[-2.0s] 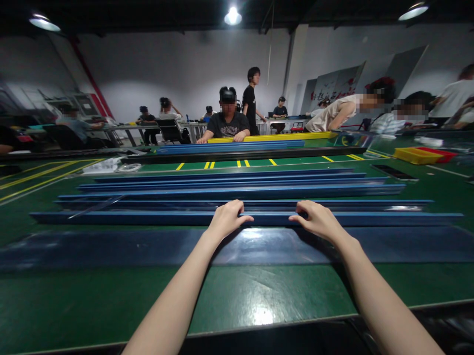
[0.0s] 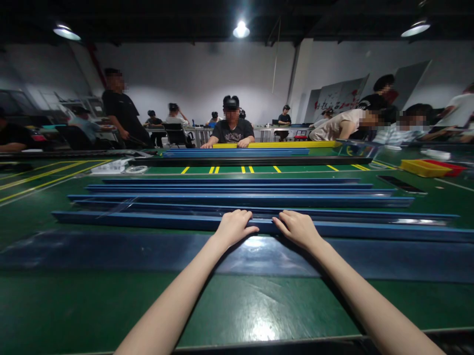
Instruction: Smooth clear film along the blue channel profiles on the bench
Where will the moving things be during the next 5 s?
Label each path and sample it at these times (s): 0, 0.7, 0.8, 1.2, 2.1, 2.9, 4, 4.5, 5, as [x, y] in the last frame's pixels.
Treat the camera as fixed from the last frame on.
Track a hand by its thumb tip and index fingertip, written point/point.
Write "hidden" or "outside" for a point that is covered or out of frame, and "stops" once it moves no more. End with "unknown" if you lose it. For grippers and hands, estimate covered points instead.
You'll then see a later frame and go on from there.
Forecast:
right hand: [274, 219]/[281, 225] [274, 220]/[282, 224] [273, 227]/[282, 225] [275, 229]/[280, 224] [277, 225]/[285, 229] [284, 224]/[290, 228] stops

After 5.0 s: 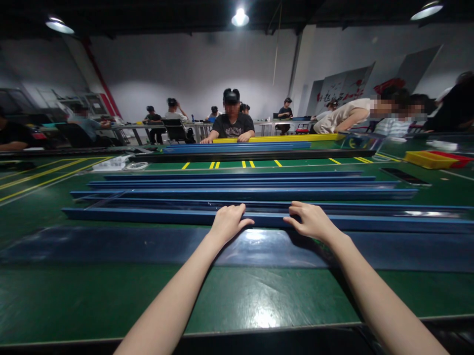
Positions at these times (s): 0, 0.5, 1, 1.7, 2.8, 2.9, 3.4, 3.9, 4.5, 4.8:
long blue channel profile: [271, 215] [272, 215] [272, 215] [271, 215] [279, 216] [278, 216] [277, 216] [282, 215] stops
right hand: [285, 217]/[291, 221] [284, 218]/[291, 221] [279, 219]/[289, 220] [278, 218]/[284, 221] [285, 217]/[292, 218] [281, 217]/[288, 217] [275, 219]/[284, 220] [287, 219]/[296, 221] [285, 219]/[291, 217] [276, 220]/[282, 217]

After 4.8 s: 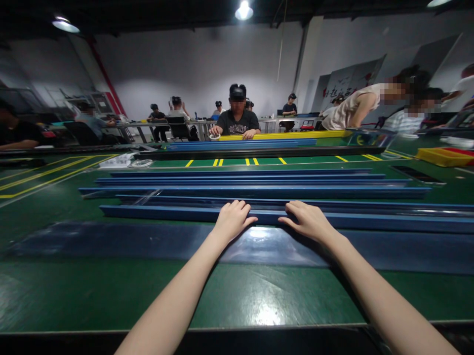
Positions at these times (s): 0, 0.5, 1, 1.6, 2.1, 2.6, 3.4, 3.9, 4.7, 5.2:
right hand: [281, 218]/[287, 215] [281, 218]/[288, 217] [281, 218]/[290, 217] [282, 218]/[288, 217] [282, 218]/[288, 218] [282, 218]/[288, 217] [286, 217]/[296, 218] [286, 217]/[297, 218] [281, 218]/[287, 216] [283, 216]/[291, 218]

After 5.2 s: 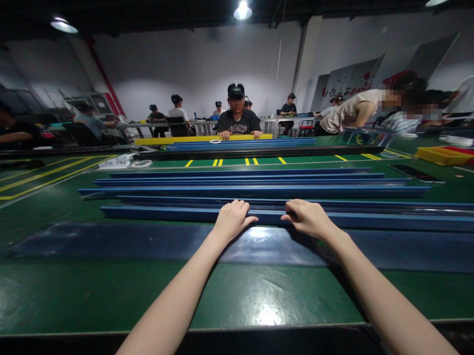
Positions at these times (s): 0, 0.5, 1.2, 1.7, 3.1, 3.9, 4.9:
long blue channel profile: [290, 215] [301, 215] [303, 215] [309, 216] [313, 217] stops
right hand: [283, 216]/[291, 218] [298, 215]/[306, 217] [281, 215]/[289, 217] [294, 214]/[304, 218] [292, 217]/[300, 219] [291, 216]/[299, 218] unknown

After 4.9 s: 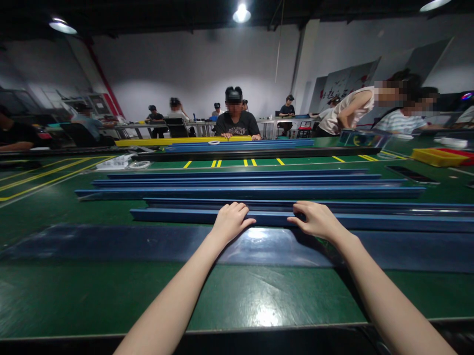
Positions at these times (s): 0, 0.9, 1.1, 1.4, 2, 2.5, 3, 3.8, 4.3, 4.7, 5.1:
left hand: [255, 221]/[248, 215] [255, 221]/[247, 216] [255, 221]/[246, 216] [255, 221]/[246, 217] [256, 221]/[244, 216] [255, 221]/[245, 216] [254, 221]/[246, 216] [231, 219]/[226, 214] [225, 220]/[220, 215] stops

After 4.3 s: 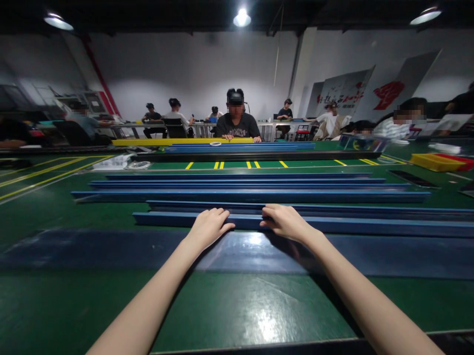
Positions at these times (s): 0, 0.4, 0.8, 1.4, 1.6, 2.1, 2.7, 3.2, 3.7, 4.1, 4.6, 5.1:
long blue channel profile: [318, 220] [321, 222] [325, 224] [326, 222] [326, 222] [327, 222] [328, 222] [331, 222] [331, 223] [321, 220] [310, 216] [299, 221]
left hand: [233, 224]/[227, 219] [237, 228]/[231, 221] [236, 227]/[229, 222] [233, 227]/[225, 219] [228, 225]/[218, 219] [232, 224]/[220, 221] [234, 227]/[223, 221] [213, 226]/[204, 224] [213, 225]/[203, 227] [216, 226]/[203, 227] [214, 227]/[203, 225] [202, 227]/[192, 225]
right hand: [262, 222]/[266, 222] [276, 223]/[282, 226] [277, 224]/[282, 225] [269, 226]/[274, 222] [268, 224]/[274, 223] [273, 223]/[280, 225] [270, 225]/[280, 227] [254, 226]/[262, 227] [256, 224]/[264, 228] [257, 224]/[266, 229] [255, 224]/[262, 228] [246, 225]/[255, 228]

